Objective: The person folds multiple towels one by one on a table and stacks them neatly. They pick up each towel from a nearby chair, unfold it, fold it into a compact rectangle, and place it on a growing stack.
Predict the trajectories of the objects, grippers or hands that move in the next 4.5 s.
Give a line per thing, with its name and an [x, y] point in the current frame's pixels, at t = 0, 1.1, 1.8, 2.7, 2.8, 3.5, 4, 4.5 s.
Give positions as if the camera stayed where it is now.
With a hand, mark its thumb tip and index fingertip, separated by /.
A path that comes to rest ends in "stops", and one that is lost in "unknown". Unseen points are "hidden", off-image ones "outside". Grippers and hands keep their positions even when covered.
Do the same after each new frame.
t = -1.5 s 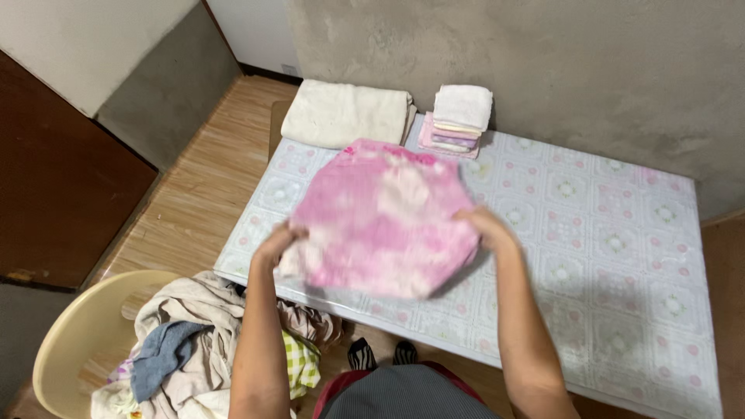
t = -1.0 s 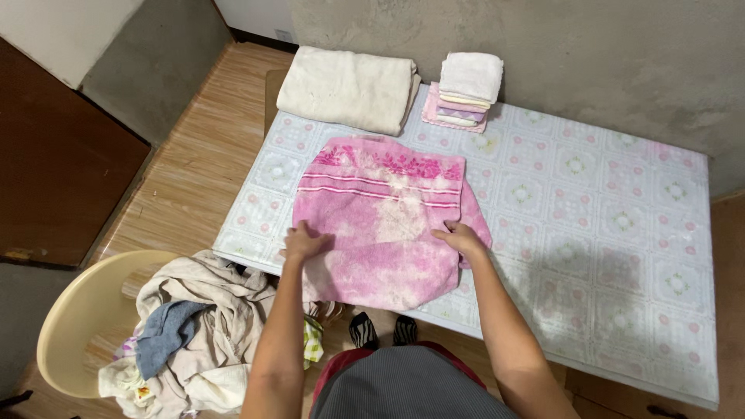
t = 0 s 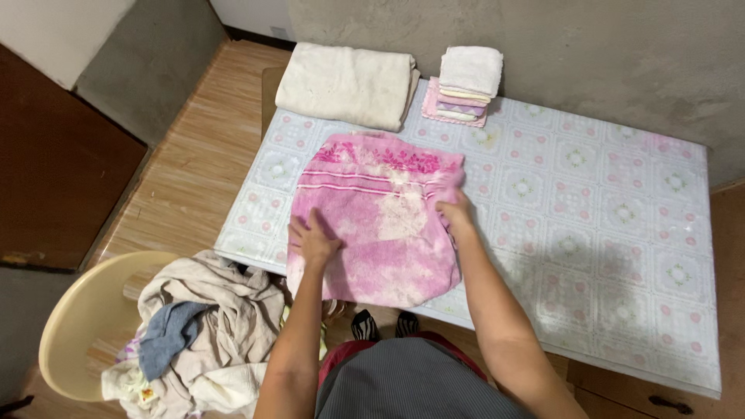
pink and white blotchy towel: [377, 219] [369, 224] [374, 223] [387, 221] [388, 221] [396, 229] [411, 233] [392, 228]
left hand: [346, 241]/[313, 209] [379, 191]/[383, 182] [403, 177]/[393, 181] [438, 182]/[441, 171] [437, 174]/[440, 158] [445, 172]/[433, 170] [366, 204]/[355, 195] [299, 171]/[297, 169]
right hand: [436, 206]/[443, 188] [429, 186]/[427, 176] [463, 172]/[460, 160] [463, 170]/[465, 165] [465, 171]/[466, 160] [467, 154]/[471, 149] [492, 135]/[497, 132] [502, 142]/[504, 141]

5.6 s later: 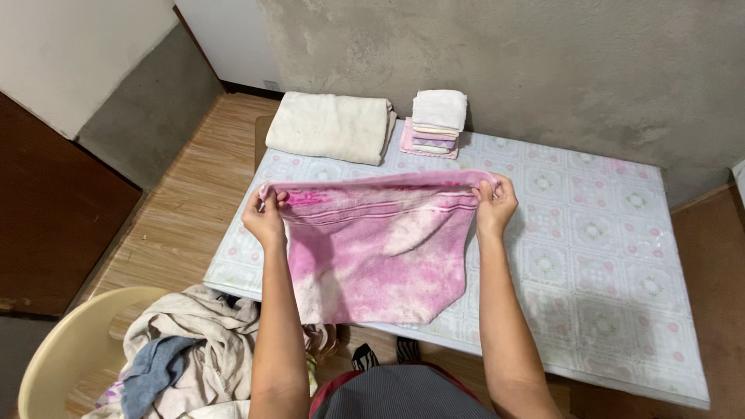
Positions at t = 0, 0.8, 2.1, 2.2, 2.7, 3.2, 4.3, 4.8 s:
pink and white blotchy towel: [377, 247] [387, 275] [376, 288] [371, 304] [385, 292] [389, 301] [403, 306] [397, 301]
left hand: [271, 189]/[272, 188] [274, 239]/[269, 234] [244, 233]/[242, 230] [253, 233]/[249, 230] [261, 232]/[256, 227] [264, 241]/[263, 237] [289, 263]/[299, 257] [280, 250]/[288, 241]
right hand: [482, 186]/[488, 180] [501, 218]/[520, 213] [492, 252]/[490, 257] [479, 290]/[478, 295] [490, 221]/[487, 225] [494, 238]/[495, 234] [507, 245]/[507, 239] [499, 254]/[505, 249]

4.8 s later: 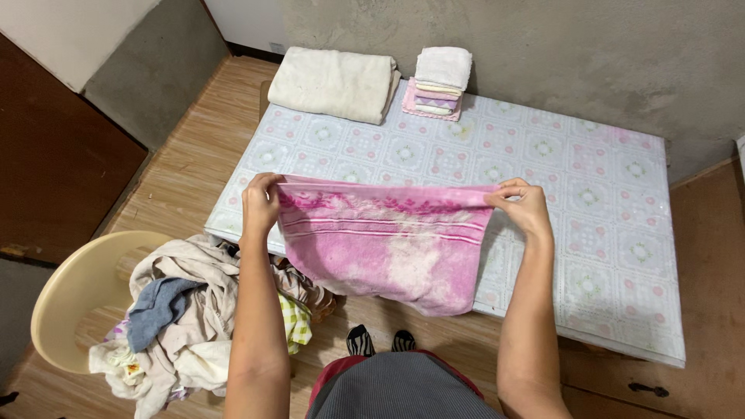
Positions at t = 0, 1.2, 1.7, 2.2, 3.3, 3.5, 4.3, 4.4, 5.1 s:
pink and white blotchy towel: [384, 241] [383, 226] [393, 213] [398, 196] [390, 205] [391, 208] [395, 216] stops
left hand: [273, 187]/[280, 179] [283, 147]/[285, 145] [309, 134]/[310, 129] [326, 119]/[319, 101] [388, 259]/[381, 235] [410, 304]/[421, 259] [408, 305]/[432, 271] [416, 302]/[427, 264] [305, 266]/[317, 265]
right hand: [487, 200]/[492, 196] [488, 170]/[498, 168] [470, 155]/[478, 151] [463, 136]/[476, 122] [451, 252]/[461, 256] [453, 257]/[462, 256] [478, 292]/[487, 273] [463, 276]/[465, 258] [380, 277]/[381, 258]

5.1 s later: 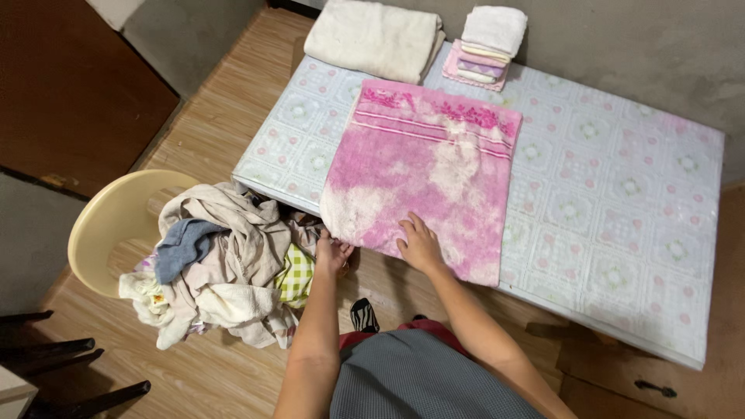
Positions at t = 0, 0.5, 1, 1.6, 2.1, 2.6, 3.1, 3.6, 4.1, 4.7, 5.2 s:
pink and white blotchy towel: [423, 180] [420, 181] [416, 179] [419, 161] [406, 192] [414, 180] [417, 170] [417, 174] [421, 161] [423, 157] [425, 151]
left hand: [324, 224]/[336, 225] [326, 224]/[319, 210] [308, 218]/[298, 217] [316, 206]/[313, 191] [299, 211]/[293, 209] [328, 160]/[322, 174] [319, 147]/[312, 152] [325, 165]/[319, 155] [337, 177]/[340, 150] [351, 163]/[346, 126] [352, 141]/[346, 116]
right hand: [398, 242]/[401, 223] [401, 244]/[400, 223] [417, 276]/[420, 234] [502, 215]/[506, 209] [487, 234]/[488, 236] [497, 191]/[487, 201] [499, 192]/[501, 198] [497, 198]/[502, 196] [499, 187]/[501, 186] [503, 161]/[511, 163] [501, 162]/[514, 165]

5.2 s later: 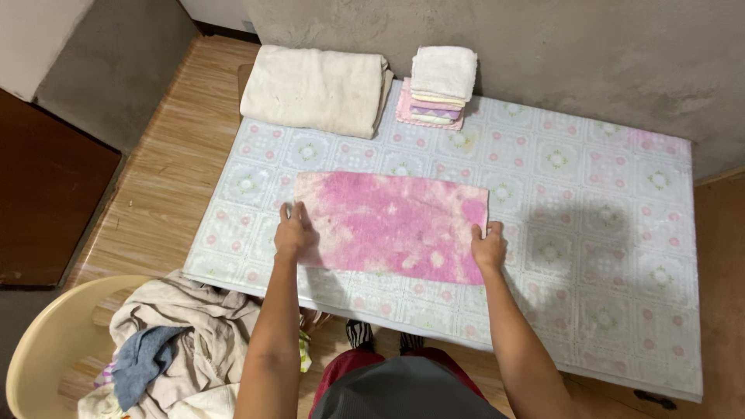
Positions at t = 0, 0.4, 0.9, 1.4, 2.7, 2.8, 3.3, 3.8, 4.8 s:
pink and white blotchy towel: [392, 226] [388, 225] [386, 227] [373, 227] [340, 232] [341, 232] [340, 224] [348, 231] [335, 200]
left hand: [310, 228]/[299, 200] [294, 237]/[281, 227] [408, 262]/[393, 226] [365, 227]/[393, 228] [346, 249]/[325, 203] [345, 257]/[325, 202] [334, 244]/[314, 218] [332, 278]/[338, 285] [293, 205]/[292, 168]
right hand: [474, 225]/[488, 225] [474, 244]/[487, 245] [468, 241]/[473, 244] [395, 214]/[411, 184] [354, 212]/[361, 190] [354, 214]/[362, 190] [341, 259]/[353, 233] [372, 252]/[387, 240] [393, 192]/[385, 184]

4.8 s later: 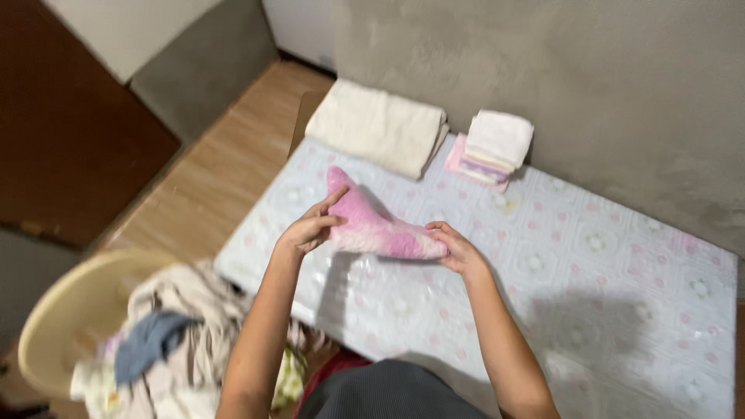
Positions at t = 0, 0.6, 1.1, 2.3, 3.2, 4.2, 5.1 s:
pink and white blotchy towel: [375, 227] [378, 120] [382, 126] [391, 122] stops
small blue-gray cloth: [149, 341] [149, 341] [149, 341] [149, 341] [149, 341] [149, 341] [120, 318]
left hand: [343, 223]/[348, 190] [326, 110]/[336, 88] [335, 134]/[336, 134] [359, 169]/[356, 148] [316, 298]/[296, 282] [169, 376]/[150, 372] [143, 366]/[149, 357]
right hand: [432, 233]/[425, 224] [412, 142]/[417, 115] [411, 151]/[413, 129] [396, 197]/[407, 178] [379, 301]/[391, 276] [214, 346]/[215, 338] [152, 309]/[144, 297]

